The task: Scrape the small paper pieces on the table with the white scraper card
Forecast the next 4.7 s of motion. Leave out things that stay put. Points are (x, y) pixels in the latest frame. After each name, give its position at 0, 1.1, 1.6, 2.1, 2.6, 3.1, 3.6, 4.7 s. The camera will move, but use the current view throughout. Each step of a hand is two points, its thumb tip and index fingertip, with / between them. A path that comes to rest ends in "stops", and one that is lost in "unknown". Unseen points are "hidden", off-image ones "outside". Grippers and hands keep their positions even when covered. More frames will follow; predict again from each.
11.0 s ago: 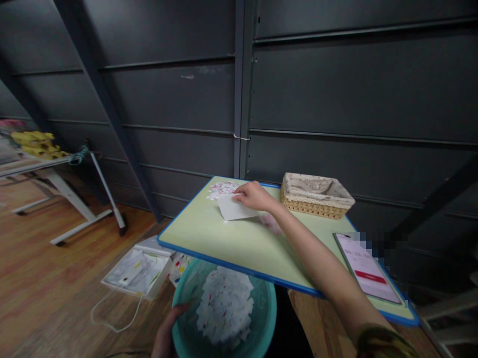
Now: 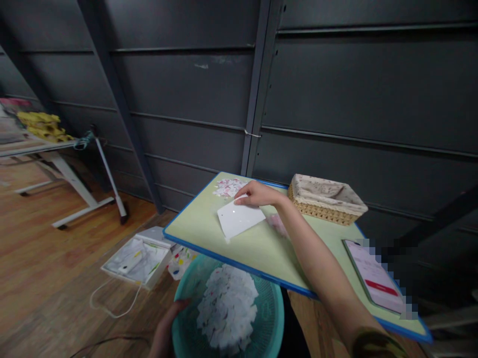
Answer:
white scraper card: (240, 218) (246, 206) (250, 209) (249, 209) (252, 210) (250, 214) (243, 224) (246, 225)
small paper piece: hidden (233, 220) (236, 225) (237, 226) (238, 227) (238, 234) (235, 247) (231, 261)
left hand: (193, 297)/(197, 289) (194, 300)/(200, 297) stops
right hand: (237, 205)/(234, 206) (247, 192)/(243, 193) (250, 196)/(245, 198) (249, 196)/(246, 197) (251, 195)/(248, 196) (248, 200)/(245, 202) (241, 208)/(238, 209) (242, 212)/(238, 212)

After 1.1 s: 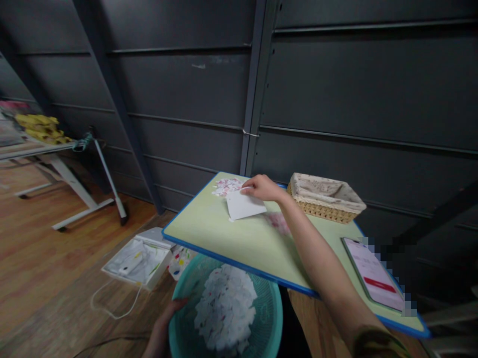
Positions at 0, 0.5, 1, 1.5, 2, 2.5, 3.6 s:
white scraper card: (244, 205) (249, 208) (248, 208) (250, 209) (249, 214) (242, 223) (245, 224)
small paper piece: (232, 220) (234, 224) (235, 225) (237, 227) (237, 234) (234, 246) (230, 260)
right hand: (245, 191)/(242, 193) (248, 195)/(244, 197) (248, 195)/(244, 197) (250, 194)/(246, 196) (246, 199)/(244, 201) (239, 207)/(237, 208) (240, 211)/(237, 211)

